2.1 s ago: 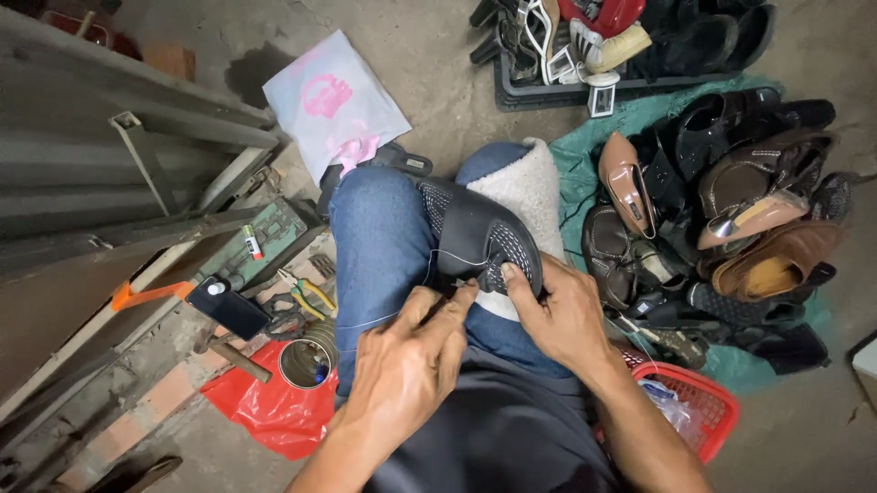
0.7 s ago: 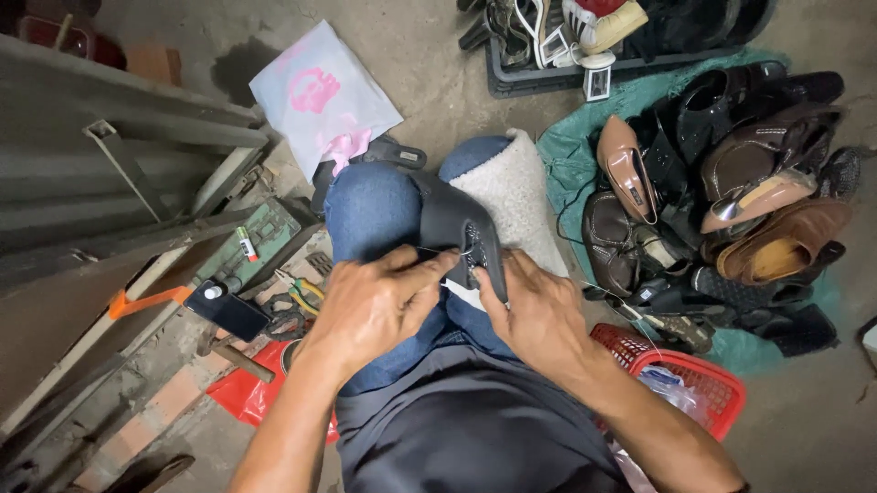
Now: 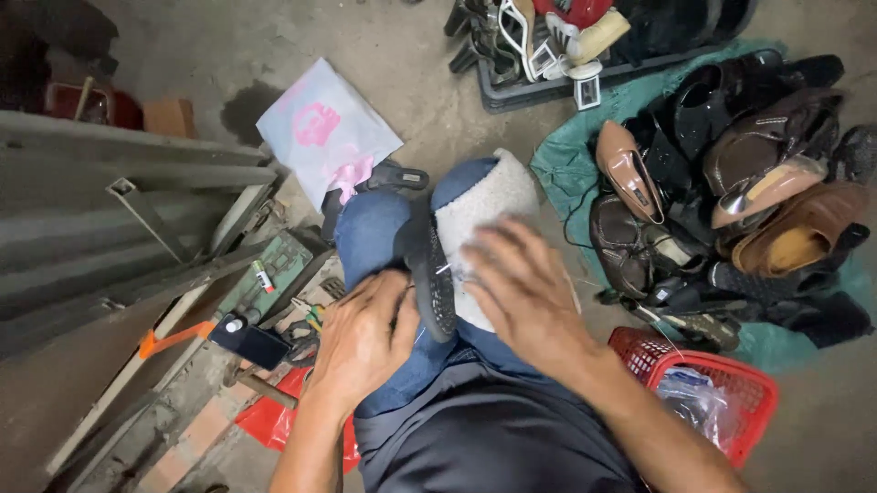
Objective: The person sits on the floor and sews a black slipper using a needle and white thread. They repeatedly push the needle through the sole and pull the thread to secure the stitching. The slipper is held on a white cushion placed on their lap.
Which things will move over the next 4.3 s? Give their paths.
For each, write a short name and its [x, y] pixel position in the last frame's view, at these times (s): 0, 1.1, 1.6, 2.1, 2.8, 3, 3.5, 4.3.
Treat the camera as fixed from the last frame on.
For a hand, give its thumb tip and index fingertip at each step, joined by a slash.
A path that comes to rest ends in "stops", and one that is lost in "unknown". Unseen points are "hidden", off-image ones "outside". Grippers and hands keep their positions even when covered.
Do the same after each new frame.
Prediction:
black slipper: [426, 267] [425, 275] [425, 275] [443, 267] [449, 263] [451, 260] stops
sewing needle with dark handle: [408, 281] [322, 375] [384, 355] [380, 355] [401, 353] [387, 330] [420, 305] hidden
white thread: [447, 270] [391, 319] [415, 313] [436, 295] [441, 291] [434, 289] [444, 278] [419, 325]
left hand: [410, 291]/[412, 302] [362, 363]/[327, 373] [393, 341]/[391, 370] [407, 334]/[402, 327] [437, 337]/[425, 342] [416, 300]/[403, 315] [432, 298]/[441, 297] [276, 466]/[271, 478]
right hand: [467, 280]/[459, 255] [481, 301]/[457, 297] [448, 376]/[450, 307] [462, 324]/[459, 281] [475, 313]/[465, 283] [478, 315]/[465, 284] [479, 314]/[470, 284] [484, 305]/[485, 293]

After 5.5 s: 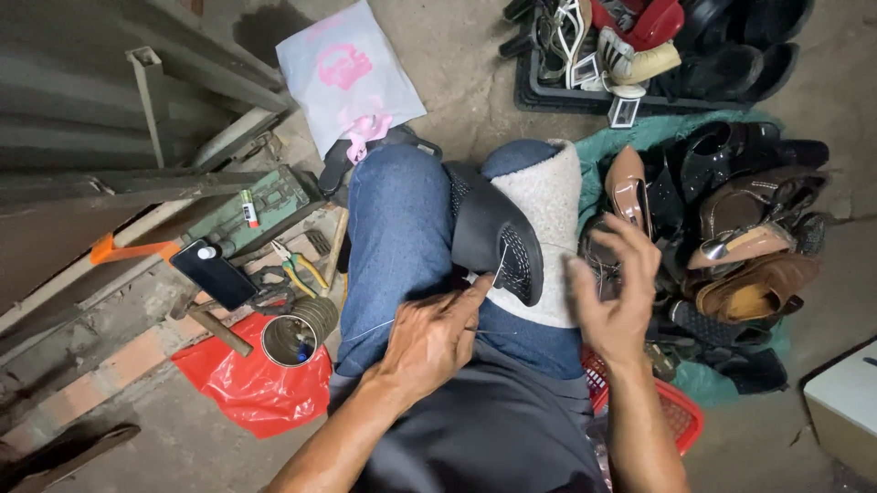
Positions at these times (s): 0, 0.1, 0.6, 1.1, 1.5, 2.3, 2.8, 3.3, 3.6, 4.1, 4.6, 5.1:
black slipper: [493, 236] [494, 237] [498, 236] [507, 231] [507, 224] [507, 225] [498, 222] [462, 233] stops
sewing needle with dark handle: [466, 281] [469, 282] [494, 324] [503, 319] [485, 275] [490, 279] [488, 260] [448, 251] [455, 254] [456, 253] [362, 304] [409, 297]
white thread: [496, 267] [498, 268] [506, 266] [515, 261] [508, 263] [409, 291] [432, 277] [453, 265] [489, 249] [489, 248] [427, 274] [454, 266]
left hand: [468, 306]/[490, 281] [466, 307]/[491, 279] [472, 299]/[498, 276] [484, 297]/[509, 275] [473, 309]/[491, 271] [488, 317]/[510, 259] [492, 273]/[514, 264] [438, 264]/[441, 266] [465, 265]/[453, 263] [476, 263]/[445, 265] [404, 305]/[362, 309] [441, 284]/[431, 255]
right hand: [573, 255]/[592, 230] [546, 265]/[548, 228] [541, 308]/[553, 239] [550, 283]/[566, 299] [552, 258]/[556, 272] [554, 259]/[549, 266] [530, 262]/[541, 279] [597, 230]/[609, 237] [513, 270]/[506, 264] [511, 259]/[502, 244] [518, 272]/[499, 281] [510, 312]/[513, 275]

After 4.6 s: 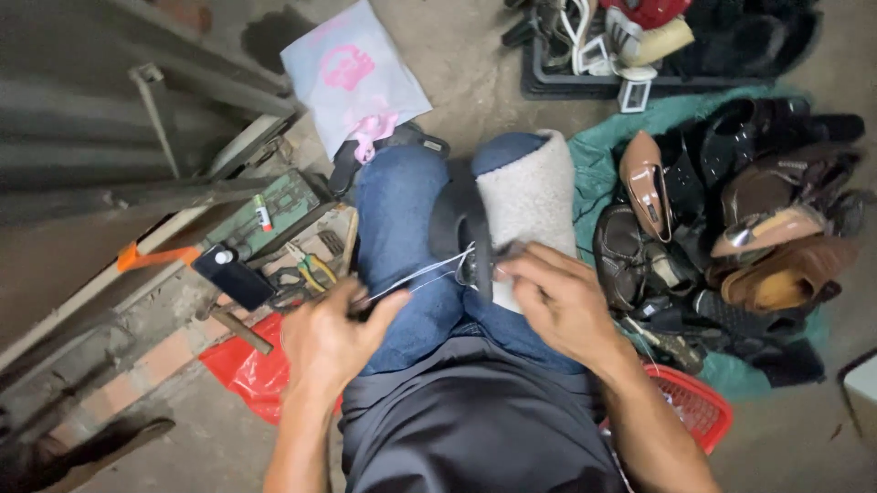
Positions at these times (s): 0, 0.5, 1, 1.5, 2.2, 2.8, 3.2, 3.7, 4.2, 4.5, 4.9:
black slipper: [465, 230] [465, 230] [465, 230] [467, 233] [489, 226] [506, 218] [504, 216] [497, 219] [496, 227] [492, 223] [505, 234]
sewing needle with dark handle: [360, 304] [402, 296] [445, 311] [445, 293] [401, 291] [174, 443] [205, 370] [483, 297] [478, 277] [479, 276] [470, 277]
white thread: [425, 271] [448, 264] [457, 272] [472, 262] [472, 259] [411, 291] [422, 293] [504, 256] [385, 325] [385, 321] [573, 265]
left hand: [401, 304]/[361, 308] [434, 282]/[421, 253] [465, 321]/[444, 348] [466, 288]/[454, 277] [438, 283]/[433, 282] [175, 398]/[185, 397] [212, 346]/[206, 335] [483, 299]/[498, 267] [479, 318]/[512, 266] [489, 308]/[518, 267] [498, 295]/[530, 258]
right hand: [512, 267]/[493, 276] [501, 309]/[504, 271] [465, 306]/[535, 204] [483, 297]/[543, 212] [518, 284]/[537, 287] [558, 254]/[582, 274] [556, 256]/[586, 276] [539, 271]/[577, 283] [613, 256]/[628, 233] [539, 259]/[531, 227] [664, 305]/[624, 251]

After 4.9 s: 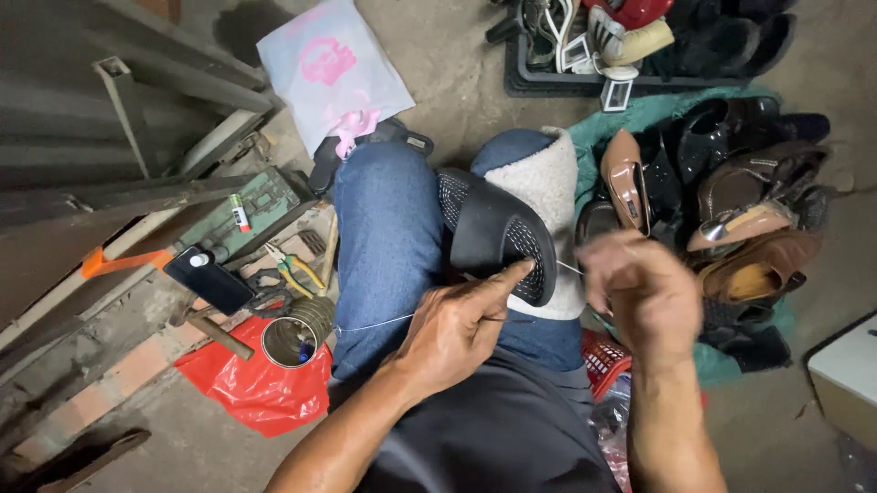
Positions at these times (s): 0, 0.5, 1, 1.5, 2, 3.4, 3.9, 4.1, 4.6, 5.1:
black slipper: [499, 236] [503, 229] [507, 222] [507, 223] [508, 224] [466, 220] [469, 224] stops
sewing needle with dark handle: [466, 281] [475, 278] [488, 272] [490, 285] [494, 286] [448, 243] [453, 243] [415, 256] [379, 278] [429, 278]
white thread: [567, 267] [375, 325] [510, 261] [418, 295] [418, 295] [484, 235] [485, 240] [444, 250] [445, 252] [462, 248]
left hand: [494, 299]/[526, 261] [492, 300]/[520, 274] [474, 301]/[494, 278] [501, 308]/[516, 266] [501, 302]/[518, 262] [459, 257]/[444, 252] [467, 256]/[440, 256] [460, 268]/[409, 261] [402, 273]/[386, 286] [446, 262]/[450, 263]
right hand: [658, 307]/[618, 253] [541, 293]/[546, 290] [565, 254]/[556, 264] [556, 261]/[550, 257] [558, 261]/[549, 250] [509, 258]/[501, 253] [506, 257]/[499, 227] [514, 260]/[514, 211] [571, 281]/[549, 288] [510, 283]/[527, 239]

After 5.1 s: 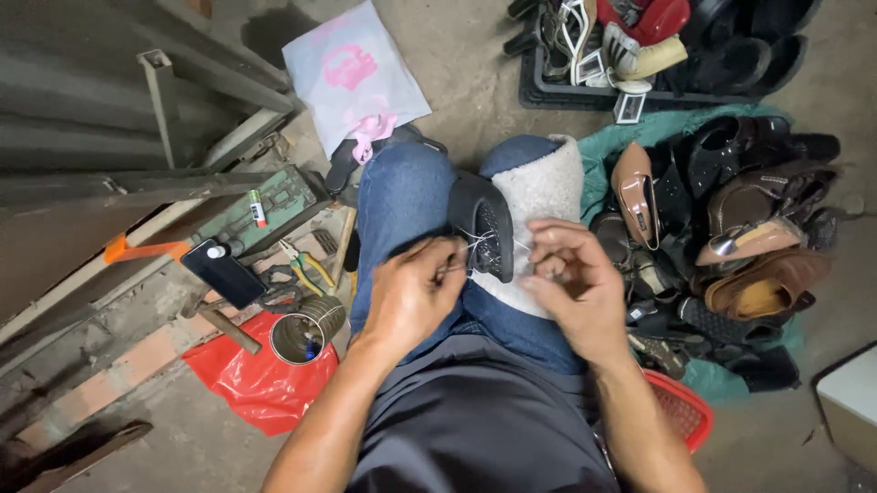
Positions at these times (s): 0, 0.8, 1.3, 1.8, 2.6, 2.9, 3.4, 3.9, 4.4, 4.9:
black slipper: [482, 226] [479, 227] [480, 227] [479, 230] [479, 230] [482, 228] [494, 221] [504, 213] [519, 215] [515, 217]
sewing needle with dark handle: [443, 271] [455, 276] [402, 373] [430, 339] [469, 293] [472, 282] [498, 297] [523, 290] [505, 261] [503, 264]
white thread: [476, 244] [483, 245] [464, 286] [421, 290] [481, 261] [547, 255] [384, 303] [384, 303] [535, 240] [400, 296]
left hand: [459, 256]/[463, 257] [473, 262]/[471, 259] [423, 401]/[409, 400] [193, 439]/[195, 458] [464, 292]/[469, 288] [470, 295]/[495, 261] [484, 283]/[515, 251] [505, 279]/[538, 242] [508, 292]/[524, 244] [512, 285]/[541, 257]
right hand: [522, 279]/[540, 237] [508, 280]/[532, 226] [511, 280]/[529, 229] [573, 235]/[561, 236] [526, 251]/[526, 258] [608, 229]/[595, 267] [525, 286]/[540, 239] [546, 259]/[568, 275] [573, 245]/[578, 267] [573, 245]/[568, 268]

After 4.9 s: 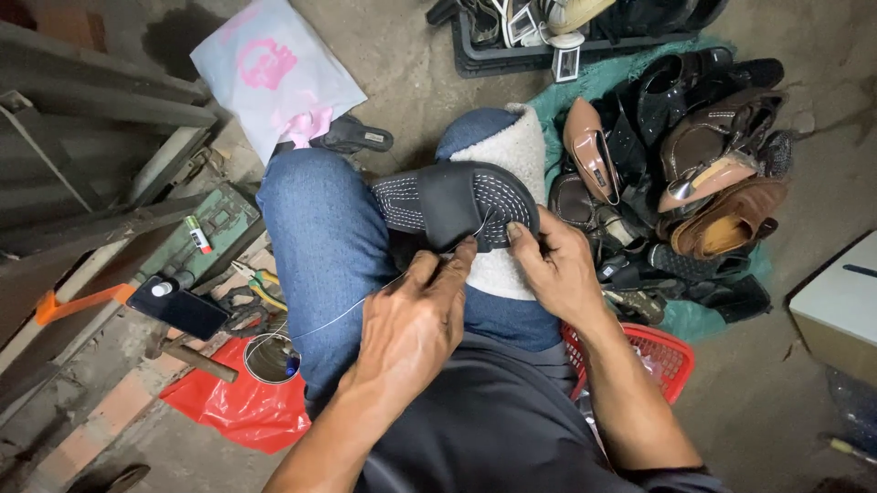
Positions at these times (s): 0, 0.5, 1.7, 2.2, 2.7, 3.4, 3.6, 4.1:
black slipper: [456, 205] [453, 206] [410, 225] [414, 227] [408, 233] stops
sewing needle with dark handle: [444, 263] [444, 259] [389, 249] [396, 249] [318, 277] [293, 300] [326, 287] [360, 289]
white thread: [336, 319] [336, 319] [403, 276] [453, 236] [372, 259] [557, 274] [621, 283] [618, 264]
left hand: [457, 283]/[481, 248] [454, 277]/[480, 244] [387, 257]/[399, 247] [411, 252]/[396, 258] [366, 272]/[319, 284] [326, 273]/[322, 286] [356, 267]/[360, 231] [382, 261]/[386, 251]
right hand: [518, 227]/[517, 250] [515, 231]/[517, 252] [500, 218]/[495, 198] [472, 242]/[458, 228] [471, 259]/[460, 214] [668, 272]/[677, 230] [806, 274]/[802, 229] [669, 267]/[680, 232]

